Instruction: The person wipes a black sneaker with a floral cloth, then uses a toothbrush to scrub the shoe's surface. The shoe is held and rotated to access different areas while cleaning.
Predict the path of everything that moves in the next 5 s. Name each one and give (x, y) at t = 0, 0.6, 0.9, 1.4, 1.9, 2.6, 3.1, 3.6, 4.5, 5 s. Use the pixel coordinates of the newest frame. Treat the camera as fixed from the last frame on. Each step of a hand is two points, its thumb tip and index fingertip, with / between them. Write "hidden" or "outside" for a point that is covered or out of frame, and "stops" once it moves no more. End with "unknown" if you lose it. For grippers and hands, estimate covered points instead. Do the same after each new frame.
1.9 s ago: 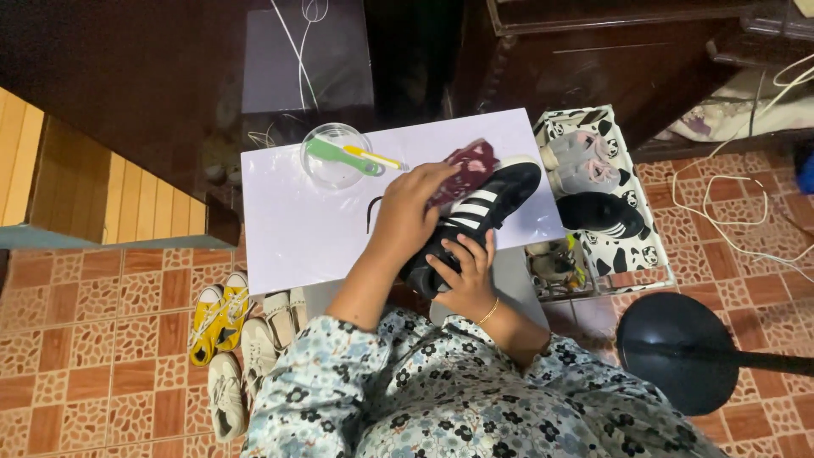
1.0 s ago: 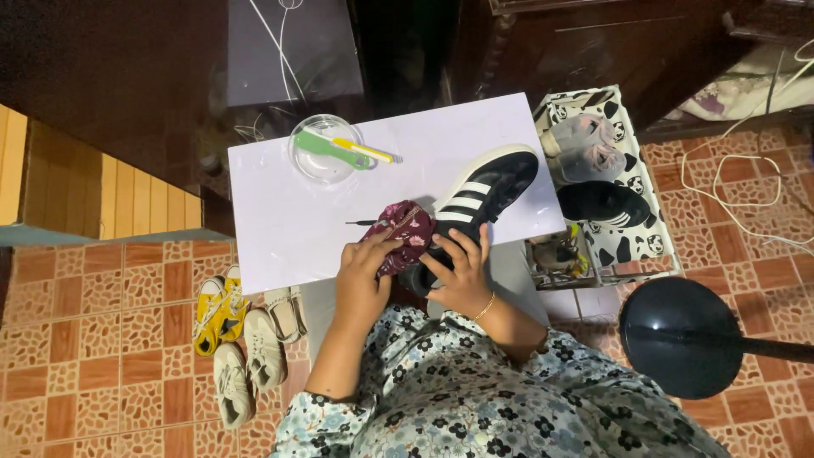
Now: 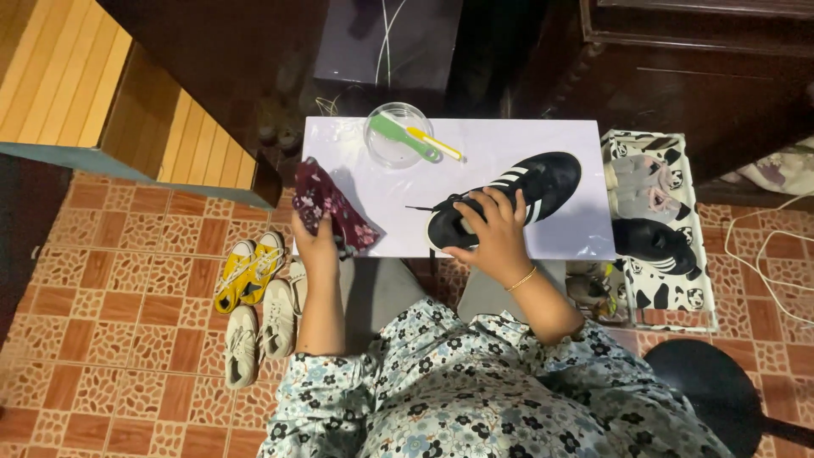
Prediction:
black sneaker with white stripes: (506, 198) (502, 197) (491, 195) (480, 194) (479, 196) (480, 199) (481, 191) (482, 198) stops
maroon floral cloth: (331, 207) (329, 138) (332, 145) stops
left hand: (330, 215)/(300, 199) (355, 171)/(338, 137) (399, 216)/(375, 175) (438, 242)/(414, 190) (440, 241)/(416, 192) (437, 243)/(413, 195) (437, 240)/(415, 193) (438, 242)/(417, 195) (444, 241)/(421, 194) (445, 241)/(421, 193)
right hand: (445, 250)/(455, 205) (440, 234)/(452, 193) (424, 232)/(436, 190) (475, 223)/(480, 201) (481, 250)/(484, 222) unknown

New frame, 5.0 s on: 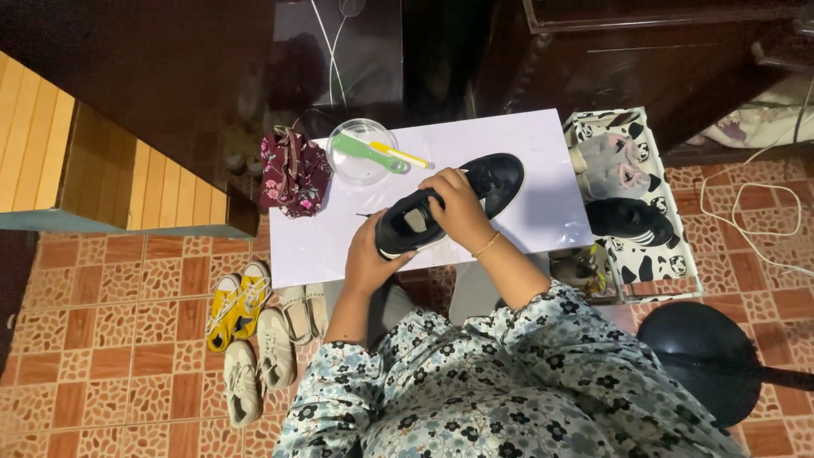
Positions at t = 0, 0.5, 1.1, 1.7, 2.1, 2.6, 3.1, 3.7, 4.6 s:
black sneaker with white stripes: (450, 204) (450, 202) (449, 204) (452, 208) (451, 210) (458, 210) (454, 206) (452, 205) (469, 204)
left hand: (417, 253)/(387, 209) (415, 253)/(385, 208) (414, 255)/(368, 199) (412, 257)/(380, 211) (412, 274)/(393, 232) (467, 216)/(473, 176) (431, 214)/(439, 215) (316, 254)/(326, 247) (502, 352)/(512, 334)
right hand: (432, 199)/(422, 188) (420, 202)/(415, 189) (427, 184)/(428, 177) (528, 192)/(539, 177) (618, 186)/(628, 165) (607, 212)/(625, 153) (583, 210)/(594, 167) (678, 209)/(680, 195) (465, 336)/(448, 320)

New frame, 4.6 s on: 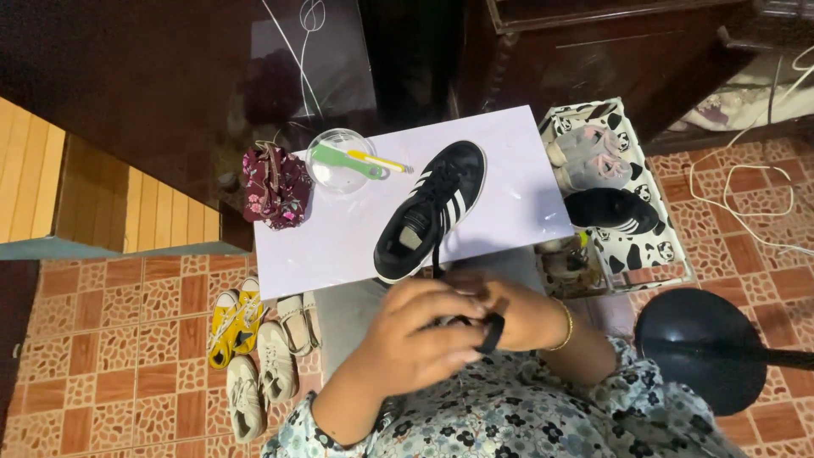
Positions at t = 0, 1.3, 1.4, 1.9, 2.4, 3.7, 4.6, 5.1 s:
yellow and white toothbrush: (366, 156) (366, 156) (366, 156) (366, 156) (366, 156) (363, 155) (400, 159) (492, 155)
left hand: (469, 348)/(480, 330) (381, 230)/(387, 230) (345, 241)/(351, 240) (270, 255)/(271, 255) (317, 247)/(308, 234) (417, 290)/(385, 234) (413, 283)/(383, 233) (413, 285)/(385, 237)
right hand: (439, 336)/(423, 321) (540, 320)/(502, 328) (575, 291)/(525, 299) (582, 179)/(578, 176) (445, 222)/(432, 204) (399, 169)/(382, 157) (423, 163)/(420, 159) (509, 184)/(503, 163)

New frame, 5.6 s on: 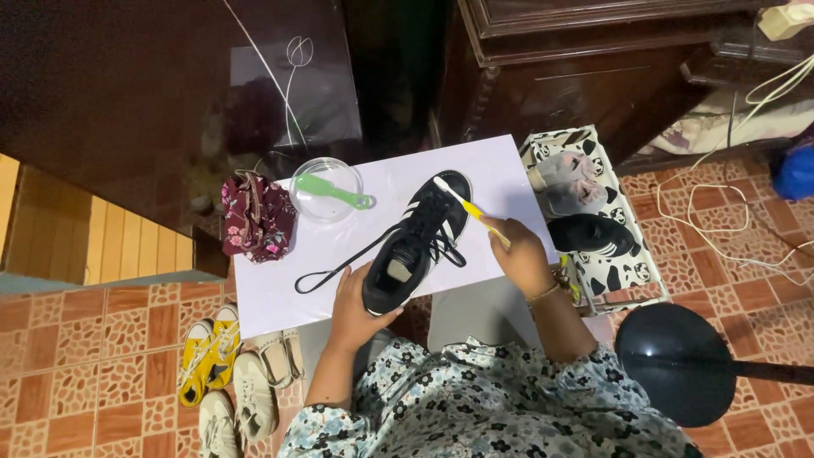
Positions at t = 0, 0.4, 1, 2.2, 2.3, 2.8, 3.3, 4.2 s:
yellow and white toothbrush: (471, 209) (484, 202) (482, 211) (495, 223) (484, 228) (487, 208) (469, 193) (490, 231)
right hand: (492, 231)/(483, 215) (498, 228)/(490, 212) (498, 237)/(491, 221) (504, 252)/(499, 236) (500, 254)/(495, 239) (498, 234)/(494, 219) (478, 218)/(473, 204) (500, 258)/(497, 243)

